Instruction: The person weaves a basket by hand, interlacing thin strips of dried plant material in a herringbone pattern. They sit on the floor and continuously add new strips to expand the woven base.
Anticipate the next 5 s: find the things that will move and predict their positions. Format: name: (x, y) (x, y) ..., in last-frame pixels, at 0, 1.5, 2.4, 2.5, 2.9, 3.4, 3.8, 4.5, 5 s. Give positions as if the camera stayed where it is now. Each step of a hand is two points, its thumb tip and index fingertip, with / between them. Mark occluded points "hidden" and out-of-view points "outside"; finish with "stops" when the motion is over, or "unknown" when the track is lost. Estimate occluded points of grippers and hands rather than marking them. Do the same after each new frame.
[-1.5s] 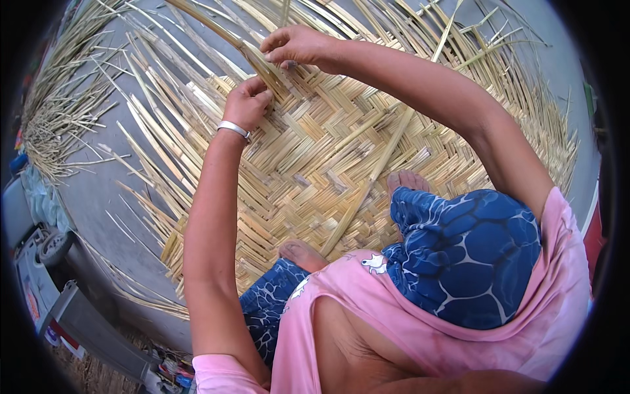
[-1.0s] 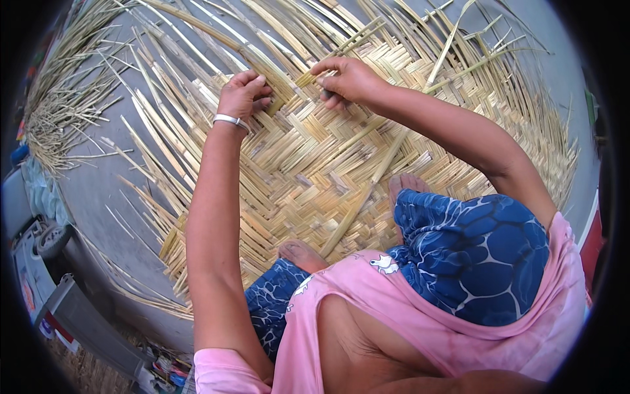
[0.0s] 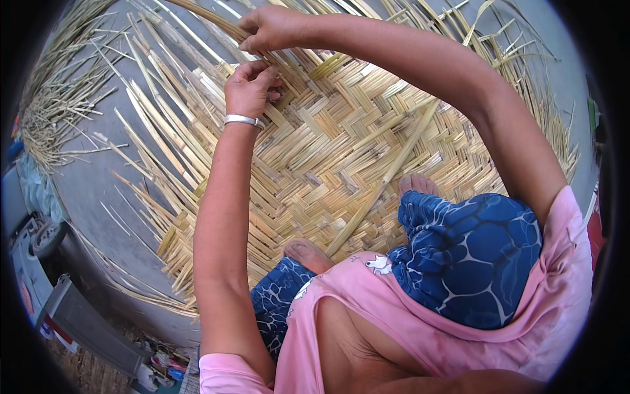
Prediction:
wide tan reed strip: (224, 26) (240, 22) (217, 22) (218, 21) (223, 22) (193, 45) (220, 32) (251, 39) (295, 17)
short forked olive reed strip: (330, 65) (330, 65) (330, 65) (330, 65) (330, 65) (330, 65) (330, 65) (330, 65) (345, 53)
left hand: (274, 66)/(272, 66) (290, 80)/(284, 85) (289, 84)/(284, 88) (291, 84)/(287, 89) (288, 85)/(277, 88) (282, 89)/(275, 92) (287, 86)/(275, 87) (292, 105)/(290, 98) (331, 69)/(321, 67)
right hand: (242, 50)/(240, 42) (250, 44)/(255, 43) (240, 51)/(233, 42) (242, 51)/(238, 41) (264, 68)/(259, 56) (267, 71)/(263, 65) (279, 61)/(285, 52) (316, 75)/(319, 66) (361, 36)/(362, 27)

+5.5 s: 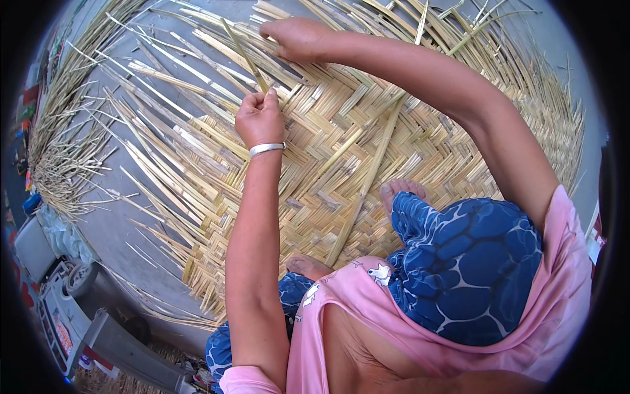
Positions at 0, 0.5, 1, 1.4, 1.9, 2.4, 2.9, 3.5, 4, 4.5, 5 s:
wide tan reed strip: (241, 57) (241, 57) (241, 57) (241, 57) (241, 57) (241, 57) (241, 57) (241, 57) (241, 57) (226, 48) (221, 41)
pale green split reed strip: hidden hidden hidden hidden hidden hidden hidden hidden (242, 25) (220, 19) (221, 22)
short forked olive reed strip: (250, 61) (253, 59) (255, 60) (255, 59) (257, 58) (254, 60) (257, 59) (274, 63) (316, 56) (308, 61) (308, 61)
left hand: (272, 92)/(270, 100) (273, 92)/(272, 99) (274, 90)/(274, 98) (274, 93)/(274, 99) (275, 92)/(274, 99) (272, 92)/(272, 98) (274, 92)/(274, 100) (279, 95)/(277, 99) (287, 56)/(284, 57) (256, 55)/(243, 52) (253, 52)/(250, 51)
right hand: (277, 50)/(267, 37) (279, 56)/(289, 51) (286, 56)/(296, 50) (315, 67)/(319, 53) (342, 72)/(328, 56) (312, 62)/(306, 48) (280, 52)/(286, 44) (273, 46)/(276, 43) (284, 31)/(282, 29) (279, 56)/(284, 52) (286, 60)/(297, 57)

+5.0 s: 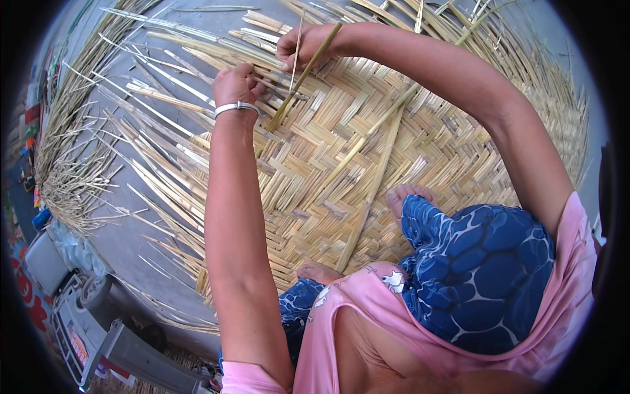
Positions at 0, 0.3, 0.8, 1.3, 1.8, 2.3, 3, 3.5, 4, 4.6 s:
wide tan reed strip: (215, 56) (211, 47) (213, 51) (245, 61) stops
pale green split reed strip: (212, 37) (213, 32) (214, 29) (223, 30) (208, 32) (177, 55) (204, 132) (192, 160) (220, 215) (284, 53)
left hand: (248, 64)/(245, 63) (246, 61)/(245, 59) (267, 50)/(257, 53) (262, 61)/(250, 69) (293, 85)/(286, 63) (304, 85)/(300, 83) (317, 93)/(308, 91) (313, 100)/(300, 92) (305, 83)/(294, 86) (409, 170)/(396, 160)
right hand: (282, 71)/(293, 67) (283, 68)/(288, 65) (283, 64)/(287, 63) (275, 69)/(286, 63) (312, 54)/(302, 55) (349, 57)/(339, 56) (349, 60)/(338, 59) (347, 55)/(338, 55) (352, 57)/(342, 56) (340, 90)/(337, 105)

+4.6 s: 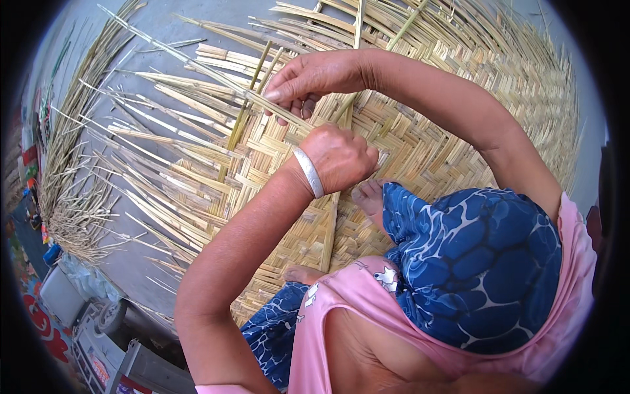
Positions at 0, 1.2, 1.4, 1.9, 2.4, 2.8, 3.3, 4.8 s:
pale green split reed strip: (219, 79) (249, 57) (238, 61) (253, 57) (236, 48) (246, 47) (220, 55) (197, 71)
short forked olive reed strip: (250, 91) (250, 91) (250, 91) (250, 91) (250, 91) (250, 91) (244, 106) (261, 100)
left hand: (368, 165)/(351, 157) (307, 129)/(308, 139) (303, 126)/(309, 131) (299, 123)/(303, 130) (224, 83)/(220, 93) (238, 88)/(233, 98) (231, 97)/(220, 107) (271, 99)/(265, 104)
right hand: (271, 101)/(276, 115) (285, 119)/(294, 118) (280, 116)/(282, 111) (279, 114)/(289, 110) (252, 83)/(258, 82) (260, 78)/(262, 80) (250, 89)/(254, 87) (254, 102)/(255, 93)

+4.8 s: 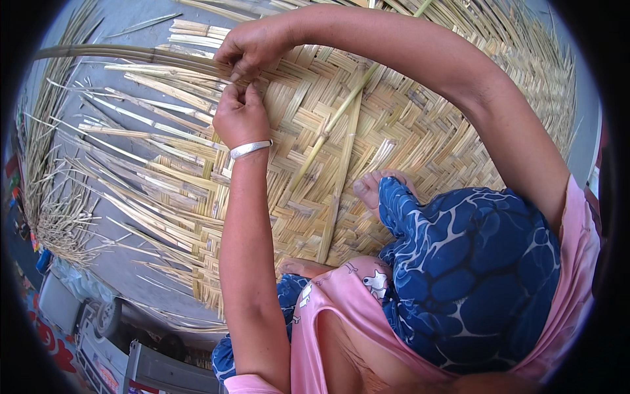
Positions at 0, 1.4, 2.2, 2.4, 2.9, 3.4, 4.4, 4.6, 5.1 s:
pale green split reed strip: (162, 57) (165, 58) (154, 67) (140, 66) (147, 59) (144, 55) hidden hidden hidden
short forked olive reed strip: (242, 87) (227, 106) (227, 94) (197, 89) (167, 95) (164, 107) (169, 109) (170, 112) (187, 107)
left hand: (254, 82)/(247, 88) (221, 64)/(221, 71) (228, 99)/(222, 106) (210, 99)/(207, 110) (198, 108)/(202, 121) (191, 110)/(196, 122) (195, 105)/(199, 116) (198, 105)/(203, 114) (222, 101)/(222, 97)
right hand: (233, 88)/(234, 76) (239, 63)/(234, 58) (194, 74)/(200, 66) (192, 71)/(193, 66) (200, 64)/(200, 59) (199, 99)/(198, 78) (198, 95)/(194, 91) (196, 97)/(192, 94) (191, 82)/(183, 79)

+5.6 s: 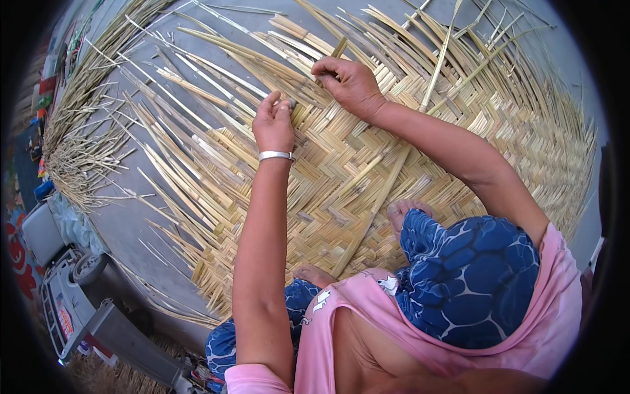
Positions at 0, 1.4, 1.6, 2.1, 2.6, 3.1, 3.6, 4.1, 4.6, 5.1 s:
long flat reed strip: (400, 163) (400, 163) (400, 163) (400, 163) (400, 163) (400, 163) (410, 142) (401, 153) (388, 161) (384, 158)
short forked olive reed strip: (330, 61) (338, 56) (347, 62) (298, 59) (323, 83) hidden hidden hidden hidden hidden
left hand: (284, 105)/(281, 95) (331, 72)/(324, 77) (338, 78)/(330, 79) (318, 68)/(312, 78) (321, 84)/(309, 73) (361, 113)/(339, 90) (400, 181)/(393, 154) (386, 159)/(383, 152) (378, 146)/(378, 150) (387, 148)/(378, 149)
right hand: (323, 76)/(316, 71) (339, 33)/(336, 27) (312, 27)/(320, 25) (299, 34)/(306, 41) (307, 48)/(311, 47) (341, 30)/(344, 15) (420, 65)/(434, 65) (424, 43)/(423, 45) (399, 84)/(395, 86) (385, 120)/(375, 119)

